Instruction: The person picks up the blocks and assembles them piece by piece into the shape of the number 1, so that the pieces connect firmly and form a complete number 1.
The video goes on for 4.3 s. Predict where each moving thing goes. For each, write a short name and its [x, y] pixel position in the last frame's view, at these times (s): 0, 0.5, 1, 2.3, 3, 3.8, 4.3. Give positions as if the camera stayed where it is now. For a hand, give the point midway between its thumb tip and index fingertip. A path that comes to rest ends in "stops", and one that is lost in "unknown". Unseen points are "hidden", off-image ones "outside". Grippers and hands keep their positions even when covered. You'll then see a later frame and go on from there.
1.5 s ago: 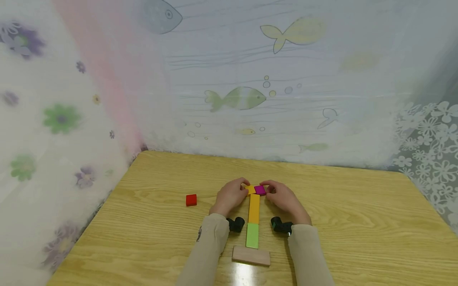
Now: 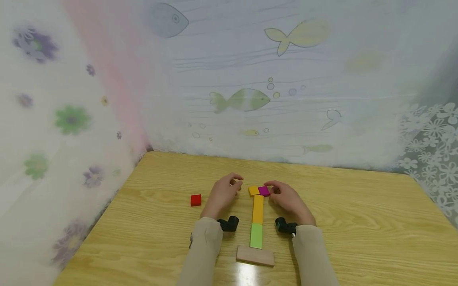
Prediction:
small red block: [196, 200] [196, 200] hidden [205, 200] [209, 198] [215, 199] [220, 198]
left hand: [241, 181] [222, 179] [202, 182] [205, 194] [208, 196] [216, 200] [220, 199]

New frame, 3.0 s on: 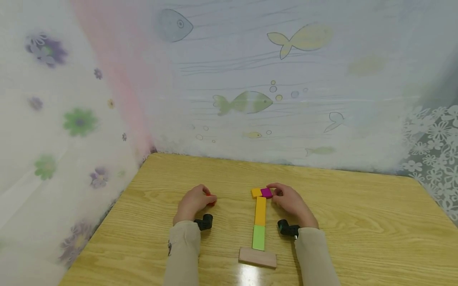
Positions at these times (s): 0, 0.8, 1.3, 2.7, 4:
small red block: [212, 199] [217, 200] [223, 199] [232, 197] [244, 196]
left hand: [211, 198] [219, 201] [222, 201] [230, 199] [239, 196]

